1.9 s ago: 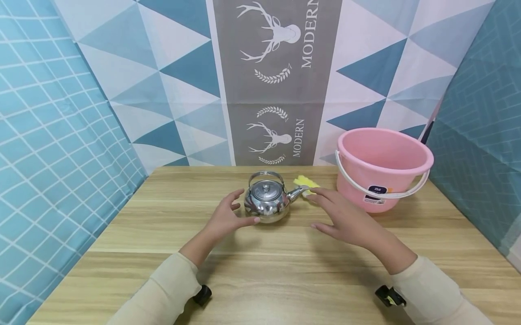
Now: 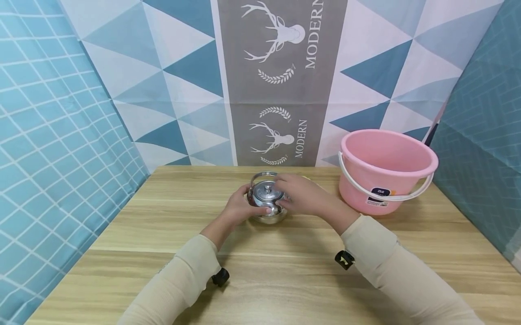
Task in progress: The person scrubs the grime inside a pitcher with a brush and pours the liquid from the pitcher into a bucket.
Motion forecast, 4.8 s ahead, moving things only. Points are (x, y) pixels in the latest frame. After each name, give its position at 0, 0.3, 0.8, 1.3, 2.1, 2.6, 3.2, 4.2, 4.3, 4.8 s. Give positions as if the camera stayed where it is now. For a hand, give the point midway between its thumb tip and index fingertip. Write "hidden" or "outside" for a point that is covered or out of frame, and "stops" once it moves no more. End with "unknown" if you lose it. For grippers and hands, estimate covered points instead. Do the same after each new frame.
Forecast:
round steel teapot lid: (267, 190) (267, 190) (264, 192) (263, 192) (263, 190) (266, 191) (282, 196) (303, 213) (304, 215) (314, 224)
right hand: (271, 198) (267, 193) (261, 191) (261, 191) (258, 189) (264, 189) (279, 197) (300, 214) (301, 216) (310, 225)

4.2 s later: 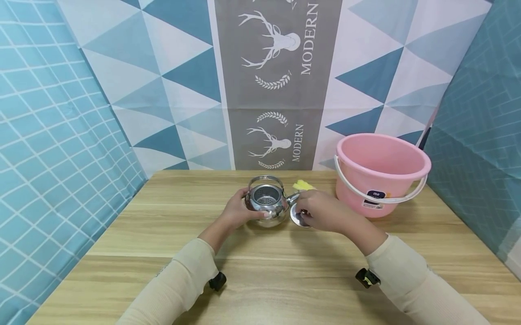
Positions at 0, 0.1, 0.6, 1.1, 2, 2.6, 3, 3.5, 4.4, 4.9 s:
round steel teapot lid: (300, 215) (301, 217) (311, 226) (318, 234) stops
right hand: (297, 216) (298, 219) (307, 228) (317, 237) (319, 239) (316, 237) (310, 234) (303, 229) (285, 214) (277, 209)

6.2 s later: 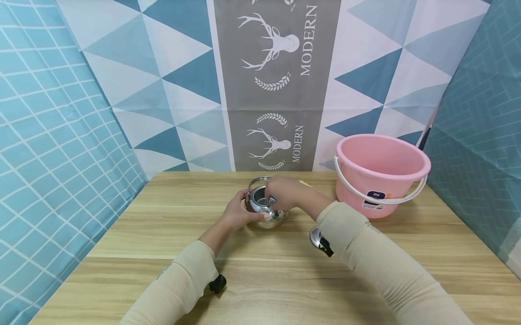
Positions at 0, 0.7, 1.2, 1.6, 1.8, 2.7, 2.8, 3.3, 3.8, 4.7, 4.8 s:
steel strainer basket: (262, 196) (261, 195) (260, 194) (258, 193) (258, 192) (259, 189) (260, 188) (266, 188) (277, 190) (297, 200) (298, 202)
right hand: (267, 207) (269, 212) (267, 206) (263, 206) (262, 206) (261, 200) (262, 200) (268, 201) (279, 203) (301, 216) (302, 219)

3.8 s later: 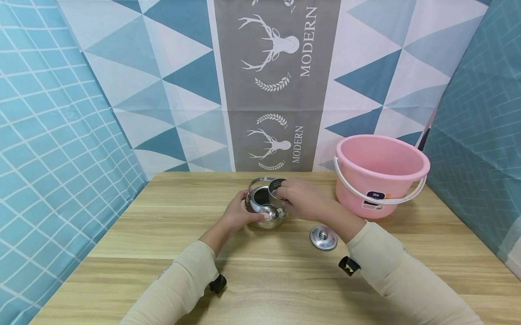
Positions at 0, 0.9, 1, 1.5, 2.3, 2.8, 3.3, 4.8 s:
steel strainer basket: (277, 190) (296, 200) (298, 202) (297, 215) (291, 232) (289, 235) (291, 237) (295, 238)
right hand: (279, 203) (301, 216) (302, 219) (302, 232) (293, 246) (293, 250) (294, 251) (310, 226)

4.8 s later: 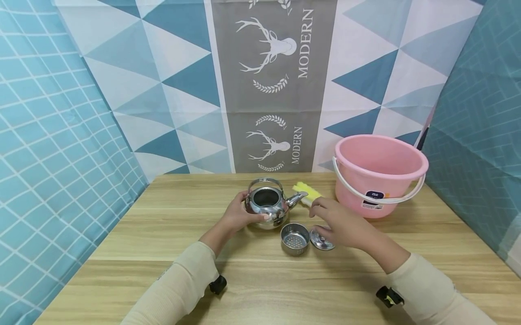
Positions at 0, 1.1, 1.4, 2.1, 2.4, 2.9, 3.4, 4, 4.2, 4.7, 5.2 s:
yellow sponge brush with pink handle: (313, 195) (313, 195) (339, 216) (339, 216) (339, 216) (339, 214) (339, 202) (337, 187) (331, 185) (319, 175) (299, 175)
right hand: (309, 226) (345, 226) (349, 228) (348, 229) (342, 229) (338, 225) (341, 211) (335, 186) (334, 187) (334, 177) (310, 169)

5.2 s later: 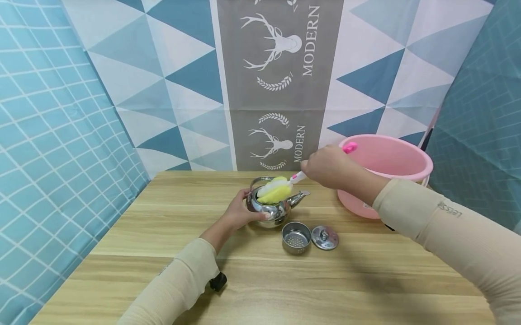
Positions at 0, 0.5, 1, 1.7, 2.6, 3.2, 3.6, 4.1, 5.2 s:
yellow sponge brush with pink handle: (303, 174) (295, 171) (290, 176) (286, 183) (284, 185) stops
right hand: (313, 168) (303, 167) (299, 173) (289, 187) (288, 184) (289, 185) (287, 188) (280, 190) (287, 183)

